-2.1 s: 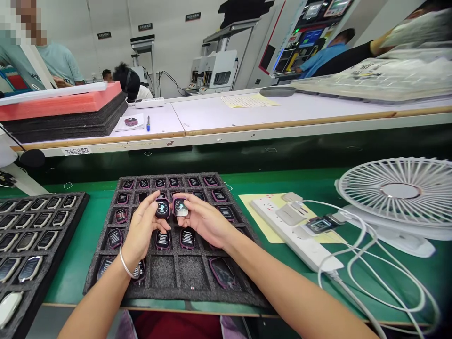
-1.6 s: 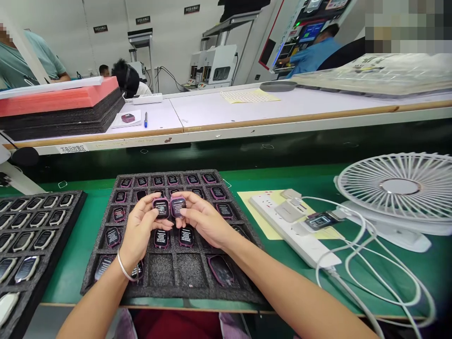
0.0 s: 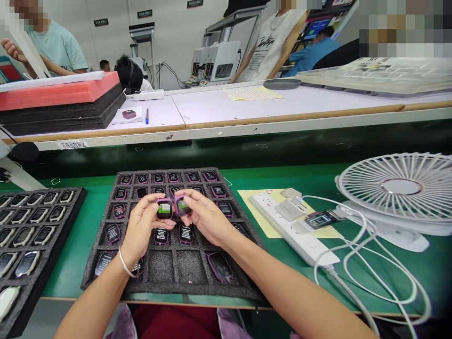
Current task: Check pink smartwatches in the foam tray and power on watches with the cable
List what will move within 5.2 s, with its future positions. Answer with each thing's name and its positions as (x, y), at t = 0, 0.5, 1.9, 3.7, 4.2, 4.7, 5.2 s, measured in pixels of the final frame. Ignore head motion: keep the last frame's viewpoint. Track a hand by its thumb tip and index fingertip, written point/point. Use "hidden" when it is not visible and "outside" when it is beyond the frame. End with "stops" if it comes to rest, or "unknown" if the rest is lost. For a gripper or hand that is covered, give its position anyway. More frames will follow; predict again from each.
pink smartwatch: (165, 209) (165, 208) (163, 207) (136, 232) (156, 201) (162, 204) (159, 205)
pink smartwatch: (182, 206) (183, 205) (181, 205) (233, 334) (180, 201) stops
left hand: (161, 201)/(163, 196) (164, 209)/(163, 197) (168, 209)/(162, 197) (155, 249)/(138, 199) (166, 210)/(153, 185) (157, 203)/(158, 190) (155, 201)/(158, 192)
right hand: (183, 196)/(175, 196) (178, 207)/(175, 196) (179, 208)/(174, 196) outside/(177, 299) (184, 196)/(177, 191) stops

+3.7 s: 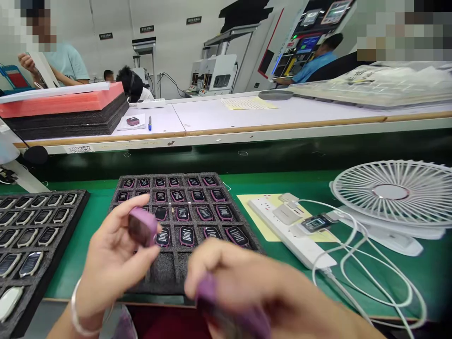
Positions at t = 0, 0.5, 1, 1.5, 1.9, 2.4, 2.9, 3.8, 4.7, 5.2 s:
pink smartwatch: (143, 227) (159, 202) (164, 206) (162, 206) (163, 207) (161, 206) (162, 205) (161, 205) (167, 210) (165, 208)
pink smartwatch: (230, 311) (181, 202) (182, 204) (180, 205) (181, 204) (180, 204) (179, 203) (179, 204) (184, 206) (183, 204)
left hand: (160, 242)/(144, 197) (168, 211)/(156, 188) (160, 204)/(161, 192) (158, 202)/(160, 194) (158, 202)/(161, 195) (166, 212)/(160, 192) (168, 215)/(161, 192) (169, 215)/(161, 192) (168, 211)/(166, 195) (164, 216)/(164, 194)
right hand: (218, 338)/(181, 283) (185, 198)/(178, 193) (186, 197)/(177, 194) (185, 196)/(176, 195) (187, 196)/(177, 194) (181, 214)/(176, 193) (180, 213)/(175, 192) (180, 214)/(175, 192) (180, 208)/(178, 196) (179, 212)/(177, 195)

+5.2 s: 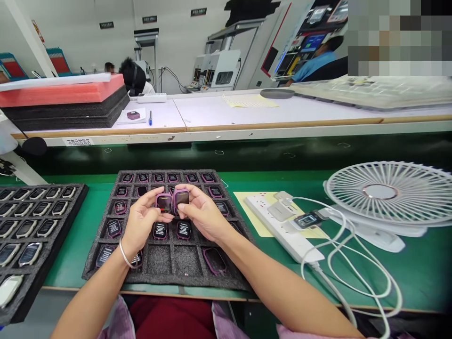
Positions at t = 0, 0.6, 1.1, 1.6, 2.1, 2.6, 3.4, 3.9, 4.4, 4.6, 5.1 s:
pink smartwatch: (164, 202) (153, 96) (153, 65) (161, 161) (159, 193) (162, 194) (161, 192) (173, 271) (144, 255) (157, 216) (156, 222)
pink smartwatch: (182, 199) (179, 91) (188, 56) (189, 156) (181, 189) (182, 190) (180, 189) (235, 250) (196, 219) (188, 212) (180, 217)
left hand: (163, 209)/(163, 189) (159, 111)/(151, 72) (169, 86)/(153, 34) (173, 176)/(162, 136) (168, 196)/(161, 175) (166, 195)/(162, 178) (161, 196)/(161, 177) (152, 268)/(157, 220) (129, 258)/(138, 216) (152, 213)/(156, 195) (155, 218)/(156, 207)
right hand: (177, 207)/(176, 189) (185, 75)/(177, 71) (190, 79)/(184, 32) (190, 174)/(184, 139) (183, 192)/(174, 176) (181, 191)/(175, 179) (181, 196)/(175, 177) (256, 281)/(215, 221) unknown

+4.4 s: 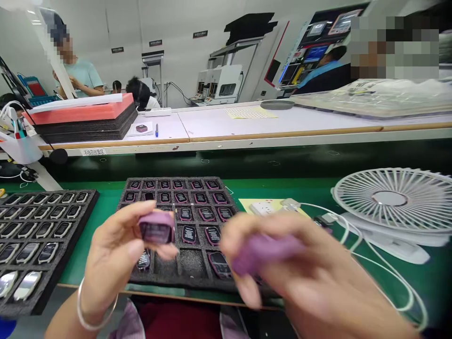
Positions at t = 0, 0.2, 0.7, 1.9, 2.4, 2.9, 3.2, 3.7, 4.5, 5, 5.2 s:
pink smartwatch: (157, 228) (164, 214) (164, 222) (167, 226) (167, 252) (169, 258) stops
pink smartwatch: (198, 216) (192, 212) (185, 219) (189, 222) (190, 246) (195, 262) stops
pink smartwatch: (220, 265) (220, 265) (220, 265) (220, 265) (220, 265) (220, 265) (220, 265) (219, 261) (159, 203) stops
pink smartwatch: hidden hidden hidden hidden hidden hidden (250, 263) (246, 252) (171, 200) (173, 199) (174, 199)
left hand: (145, 238)/(151, 207) (160, 212)/(164, 198) (162, 219)/(163, 210) (169, 222)/(166, 215) (167, 266)/(168, 244) (174, 274)/(172, 254) (224, 271)/(208, 262) (224, 269)/(218, 259) (165, 207)/(163, 192) stops

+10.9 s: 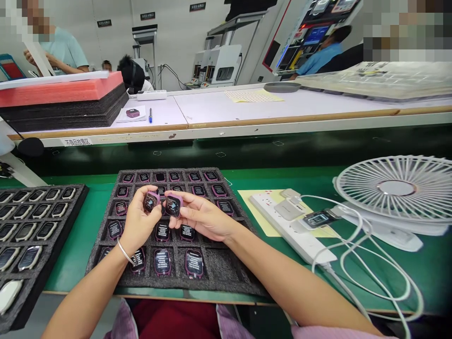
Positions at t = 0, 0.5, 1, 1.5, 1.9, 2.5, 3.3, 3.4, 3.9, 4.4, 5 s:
pink smartwatch: (150, 201) (151, 201) (152, 202) (152, 203) (153, 203) (153, 203) (158, 199) (158, 199) stops
right hand: (180, 209)/(163, 194) (180, 209)/(165, 194) (180, 210)/(165, 195) (180, 211)/(164, 196) (180, 211)/(165, 196) (180, 211)/(165, 196) (181, 196)/(175, 189) (180, 199)/(174, 191) (177, 208)/(172, 193) (177, 206)/(172, 194) (178, 209)/(172, 190)

